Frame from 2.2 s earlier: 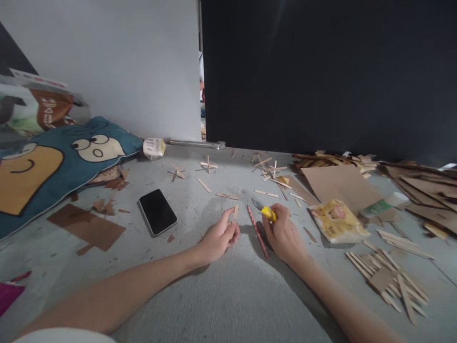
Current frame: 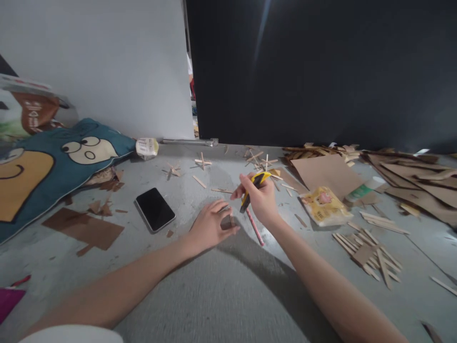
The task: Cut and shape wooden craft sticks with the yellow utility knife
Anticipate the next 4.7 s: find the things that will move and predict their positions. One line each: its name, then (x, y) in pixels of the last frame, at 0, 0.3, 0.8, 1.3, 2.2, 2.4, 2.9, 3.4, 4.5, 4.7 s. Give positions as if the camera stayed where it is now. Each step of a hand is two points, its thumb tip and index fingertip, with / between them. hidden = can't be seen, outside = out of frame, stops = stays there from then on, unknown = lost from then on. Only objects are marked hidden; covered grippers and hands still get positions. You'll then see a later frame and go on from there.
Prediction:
yellow and black utility knife: (253, 189) (250, 192) (251, 194) (251, 192) (250, 195) (251, 196) (251, 192) (250, 192) (252, 190) (268, 181)
left hand: (238, 230)/(234, 216) (239, 234)/(234, 215) (237, 234)/(235, 215) (237, 233)/(235, 213) (239, 229)/(233, 215) (236, 228)/(233, 216) (213, 213)/(216, 198) stops
right hand: (240, 173)/(246, 189) (239, 176)/(247, 190) (240, 178)/(250, 195) (239, 180)/(247, 198) (237, 185)/(243, 200) (239, 186)/(245, 203) (238, 181)/(247, 199) (236, 181)/(246, 199) (240, 178)/(250, 196) (252, 169)/(262, 189)

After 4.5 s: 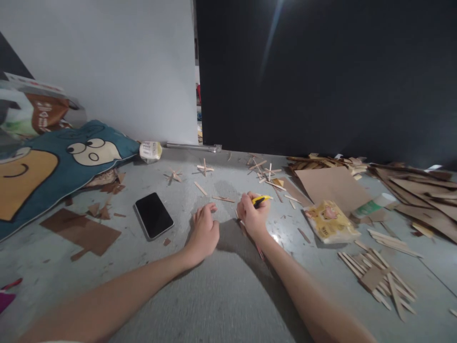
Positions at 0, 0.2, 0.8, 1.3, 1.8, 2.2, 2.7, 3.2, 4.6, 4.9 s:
yellow and black utility knife: (255, 202) (272, 194) (265, 199) (264, 201) (264, 201) (258, 202) (260, 203) (261, 202) (273, 189) (290, 204)
wooden craft stick: (242, 228) (242, 228) (238, 221) (237, 219) (238, 219) (239, 219) (237, 219) (237, 223) (237, 233) (239, 238)
left hand: (211, 224)/(217, 208) (211, 224)/(218, 209) (239, 244)/(250, 242) (241, 249)/(248, 241) (242, 249)/(244, 240) (242, 249)/(246, 238) (243, 250)/(245, 240) (242, 252)/(246, 238) (234, 234)/(226, 233) (225, 232)/(225, 235)
right hand: (243, 188)/(252, 208) (256, 180)/(265, 201) (255, 185)/(262, 203) (253, 187)/(260, 205) (252, 188)/(259, 206) (245, 189)/(253, 207) (248, 190)/(256, 207) (258, 189)/(266, 204) (273, 174)/(272, 183) (291, 203)/(297, 204)

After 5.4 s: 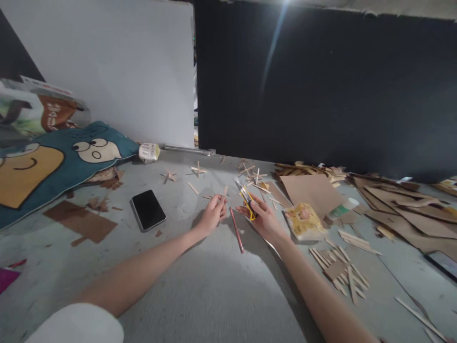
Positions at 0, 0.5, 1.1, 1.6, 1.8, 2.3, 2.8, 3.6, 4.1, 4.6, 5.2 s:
yellow and black utility knife: (246, 200) (256, 207) (249, 216) (250, 216) (250, 216) (252, 216) stops
wooden craft stick: (224, 195) (228, 198) (238, 208) stops
left hand: (228, 195)/(225, 204) (230, 202)/(228, 212) (239, 212)/(236, 220) (238, 208)/(233, 220) (237, 209)/(233, 221) (238, 209)/(234, 222) (238, 209)/(234, 222) (238, 211)/(233, 224) (240, 219)/(235, 227) (239, 214)/(233, 225) (241, 214)/(234, 226)
right hand: (251, 202)/(247, 195) (250, 210)/(247, 203) (252, 214)/(240, 210) (244, 213)/(241, 214) stops

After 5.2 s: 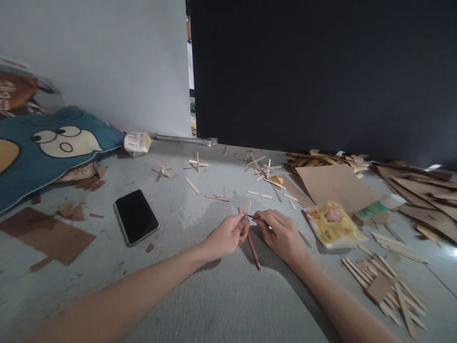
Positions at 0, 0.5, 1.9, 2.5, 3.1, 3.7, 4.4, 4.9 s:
left hand: (254, 219)/(244, 233) (249, 223)/(243, 232) (255, 216)/(247, 231) (254, 218)/(244, 233) (254, 219)/(244, 232) (259, 219)/(249, 233) (255, 216)/(246, 231) (252, 227)/(256, 229)
right hand: (257, 218)/(253, 221) (257, 219)/(257, 226) (262, 218)/(257, 221) (257, 220)/(254, 224) (258, 219)/(256, 224) (256, 217)/(266, 234) (261, 218)/(256, 222) (250, 217)/(252, 224)

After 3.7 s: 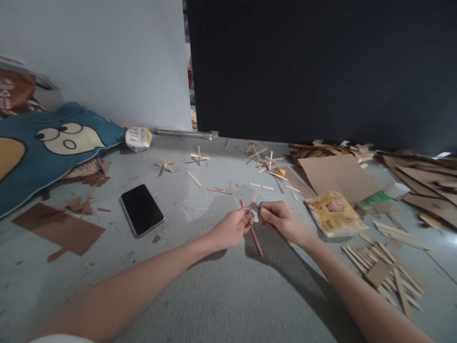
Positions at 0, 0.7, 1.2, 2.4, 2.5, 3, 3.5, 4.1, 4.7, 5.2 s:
yellow and black utility knife: (273, 218) (270, 214) (268, 209) (267, 205) (265, 206) (262, 208) (262, 211) (260, 208) stops
wooden craft stick: (252, 203) (249, 201) (251, 209) (247, 198) (247, 198) (248, 199) (249, 202) (245, 199) stops
left hand: (261, 210)/(250, 223) (257, 207)/(248, 222) (253, 218)/(258, 220) (251, 206)/(246, 219) (251, 206)/(247, 219) (251, 206)/(247, 221) (257, 210)/(248, 223) (253, 207)/(245, 222) stops
right hand: (257, 208)/(267, 224) (262, 209)/(257, 213) (252, 208)/(253, 215) (260, 207)/(256, 203) (263, 207)/(256, 206) (260, 210)/(251, 207) (260, 211)/(254, 210) (262, 209)/(252, 208) stops

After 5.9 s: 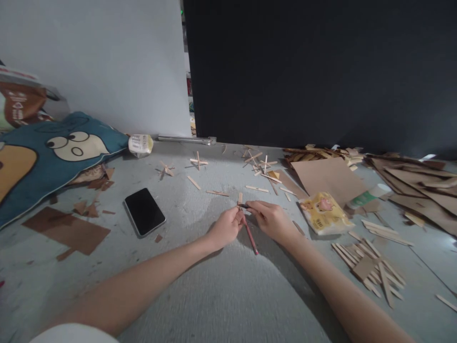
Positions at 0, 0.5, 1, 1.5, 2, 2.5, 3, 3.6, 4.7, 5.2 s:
yellow and black utility knife: (251, 209) (253, 209) (253, 210) (251, 208) (259, 207) (255, 211) (256, 210) (264, 206) (253, 208) (252, 209)
left hand: (248, 209)/(241, 222) (250, 212)/(242, 222) (251, 213)/(243, 222) (251, 213)/(241, 223) (248, 214)/(251, 218) (247, 220)/(250, 213) (246, 223)/(254, 216) (248, 205)/(245, 219) (248, 206)/(242, 223) (249, 208)/(246, 226)
right hand: (253, 209)/(244, 210) (253, 211)/(248, 216) (254, 211)/(252, 218) (247, 211)/(253, 219) (243, 207)/(248, 213) (249, 213)/(254, 219) (250, 214)/(251, 216) (256, 204)/(256, 204) (255, 209)/(248, 208) (253, 212)/(246, 210)

